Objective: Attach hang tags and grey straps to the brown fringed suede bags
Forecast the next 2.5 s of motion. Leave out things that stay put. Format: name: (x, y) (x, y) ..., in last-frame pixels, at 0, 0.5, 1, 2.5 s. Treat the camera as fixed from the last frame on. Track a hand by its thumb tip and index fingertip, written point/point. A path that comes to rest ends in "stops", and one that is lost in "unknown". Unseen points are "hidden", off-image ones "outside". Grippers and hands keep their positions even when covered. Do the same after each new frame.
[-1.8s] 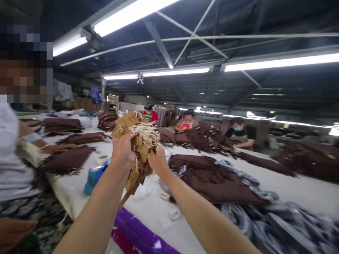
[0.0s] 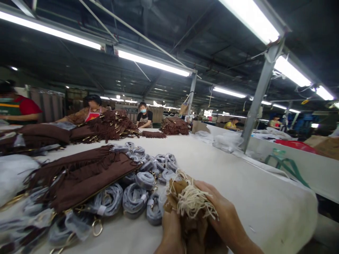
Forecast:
bunch of brown hang tags with white strings: (189, 206) (186, 214) (187, 209) (183, 202)
right hand: (202, 203)/(192, 186) (196, 232)/(188, 198) (194, 202)/(189, 187) (185, 213)/(180, 208)

